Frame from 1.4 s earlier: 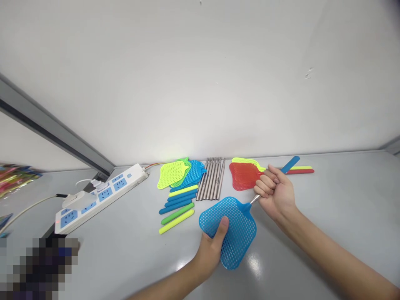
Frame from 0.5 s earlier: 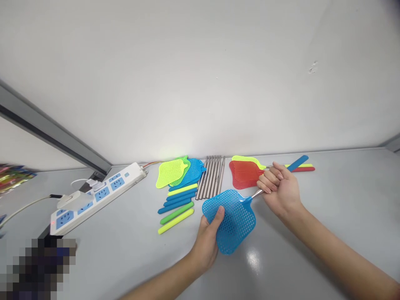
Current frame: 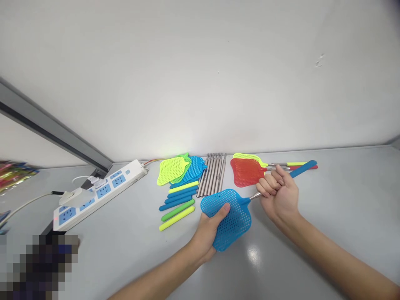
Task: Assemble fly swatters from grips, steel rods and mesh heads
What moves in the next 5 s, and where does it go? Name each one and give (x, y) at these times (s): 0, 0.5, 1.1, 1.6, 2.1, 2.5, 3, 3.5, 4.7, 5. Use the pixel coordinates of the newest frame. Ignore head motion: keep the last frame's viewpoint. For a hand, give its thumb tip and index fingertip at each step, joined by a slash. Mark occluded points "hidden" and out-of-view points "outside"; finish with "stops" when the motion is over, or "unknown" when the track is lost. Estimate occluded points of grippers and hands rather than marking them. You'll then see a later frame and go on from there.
blue telescopic fly swatter: (254, 197) (252, 198) (252, 198) (252, 197) (253, 196) (260, 188) (240, 208) (230, 205) (229, 222) (227, 219)
left hand: (228, 205)/(227, 198) (228, 205)/(227, 198) (227, 206)/(227, 199) (225, 205)/(225, 197) (226, 204)/(229, 198) (215, 199)/(227, 198) (236, 217)/(237, 208) (221, 205)/(228, 211) (228, 214)/(229, 237) (224, 210)/(227, 237)
right hand: (277, 167)/(282, 185) (277, 168)/(281, 188) (276, 168)/(281, 187) (273, 169)/(280, 187) (272, 165)/(282, 180) (282, 162)/(289, 176) (271, 184)/(256, 187) (255, 197)/(245, 204) (231, 221)/(236, 225) (231, 216)/(240, 224)

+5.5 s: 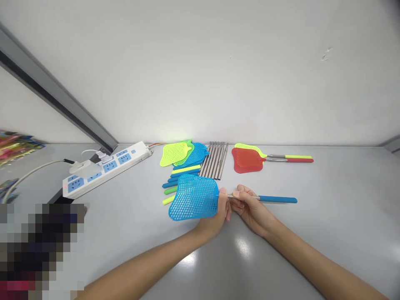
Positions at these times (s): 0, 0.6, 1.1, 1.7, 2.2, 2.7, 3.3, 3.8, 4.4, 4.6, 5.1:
blue telescopic fly swatter: (229, 196) (230, 194) (229, 199) (233, 201) (233, 200) (233, 194) (228, 199) (225, 202) (226, 201) (228, 197) (226, 194)
left hand: (226, 191)/(225, 217) (222, 186)/(220, 208) (231, 193)/(232, 217) (233, 194)/(231, 218) (229, 192)/(223, 217) (223, 187)/(218, 212) (229, 191)/(226, 213) (235, 191)/(228, 214) (233, 189)/(223, 210) (229, 186)/(219, 206) (226, 184)/(218, 204)
right hand: (234, 193)/(247, 201) (243, 190)/(251, 197) (241, 190)/(245, 206) (235, 196)/(241, 214) (238, 194)/(254, 208) (247, 189)/(263, 200) (243, 192)/(258, 210) (237, 198)/(247, 216) (242, 195)/(257, 210) (247, 190)/(263, 204) (249, 188)/(264, 201)

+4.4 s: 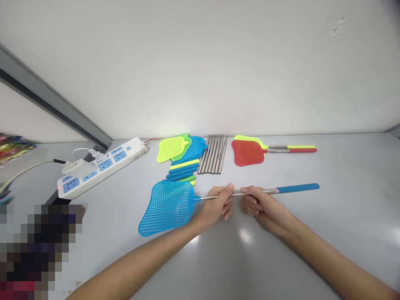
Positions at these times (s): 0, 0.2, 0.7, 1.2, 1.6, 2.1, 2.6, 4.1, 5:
blue telescopic fly swatter: (226, 196) (228, 192) (225, 189) (213, 206) (215, 200) (218, 197) (218, 195) (213, 200) (213, 198)
left hand: (233, 184)/(223, 206) (229, 181)/(219, 202) (225, 178)/(218, 200) (239, 192)/(237, 213) (237, 189)/(228, 214) (235, 186)/(222, 208) (234, 186)/(224, 207) (237, 191)/(228, 210) (232, 187)/(226, 205)
right hand: (242, 189)/(258, 204) (248, 184)/(265, 198) (250, 181)/(265, 195) (242, 189)/(253, 211) (238, 193)/(251, 212) (242, 189)/(257, 208) (245, 186)/(257, 206) (246, 192)/(259, 200) (258, 181)/(273, 191)

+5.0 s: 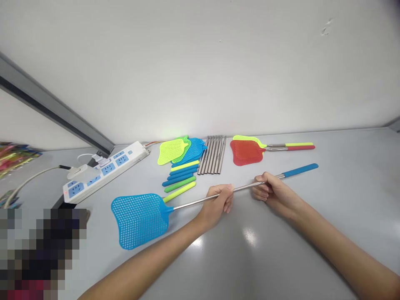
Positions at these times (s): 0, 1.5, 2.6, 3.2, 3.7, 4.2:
blue telescopic fly swatter: (214, 197) (198, 200) (198, 194) (191, 201) stops
left hand: (231, 185)/(226, 204) (234, 189)/(226, 208) (225, 181)/(219, 203) (238, 189)/(234, 208) (237, 188)/(238, 209) (235, 189)/(229, 211)
right hand: (257, 179)/(272, 188) (240, 192)/(253, 208) (253, 182)/(266, 197) (243, 189)/(254, 208) (242, 191)/(251, 209) (242, 193)/(253, 210)

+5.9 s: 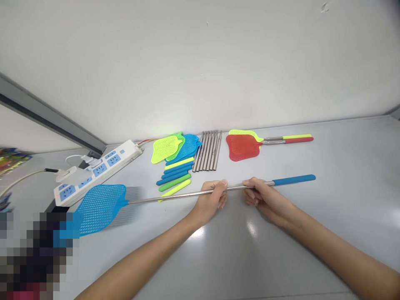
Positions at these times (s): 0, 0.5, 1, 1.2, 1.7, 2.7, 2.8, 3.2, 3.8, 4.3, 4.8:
blue telescopic fly swatter: (191, 194) (186, 194) (178, 198) (179, 202) (177, 202) (182, 200) (180, 201) (182, 202) (171, 218) (164, 227) (164, 223)
left hand: (227, 180)/(219, 202) (220, 176)/(222, 198) (232, 185)/(228, 205) (237, 190)/(238, 208) (232, 185)/(223, 206) (229, 181)/(219, 200) (228, 181)/(219, 200) (230, 182)/(222, 202) (234, 190)/(231, 207) (238, 191)/(231, 208) (240, 192)/(239, 212)
right hand: (245, 183)/(259, 196) (248, 177)/(259, 192) (240, 182)/(247, 203) (236, 188)/(244, 208) (238, 187)/(253, 202) (246, 181)/(261, 193) (245, 181)/(261, 192) (250, 170)/(256, 197) (253, 169)/(263, 193) (247, 179)/(259, 201) (243, 183)/(251, 211)

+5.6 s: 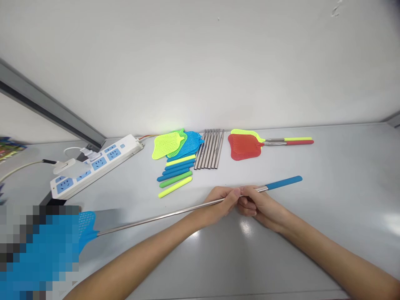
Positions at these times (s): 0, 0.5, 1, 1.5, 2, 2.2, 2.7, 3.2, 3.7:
blue telescopic fly swatter: (168, 216) (174, 209) (173, 207) (167, 202) (160, 222) (160, 214) (165, 206) (164, 202) (163, 204)
left hand: (238, 189)/(237, 211) (237, 187)/(230, 208) (232, 183)/(223, 204) (226, 179)/(220, 202) (243, 190)/(244, 211) (240, 189)/(242, 212) (235, 187)/(226, 208) (227, 180)/(218, 199) (227, 180)/(219, 201)
right hand: (239, 190)/(249, 203) (241, 188)/(256, 200) (246, 183)/(260, 195) (246, 178)/(259, 190) (238, 190)/(248, 207) (239, 192)/(250, 206) (239, 189)/(256, 203) (248, 179)/(263, 193) (249, 177)/(263, 192)

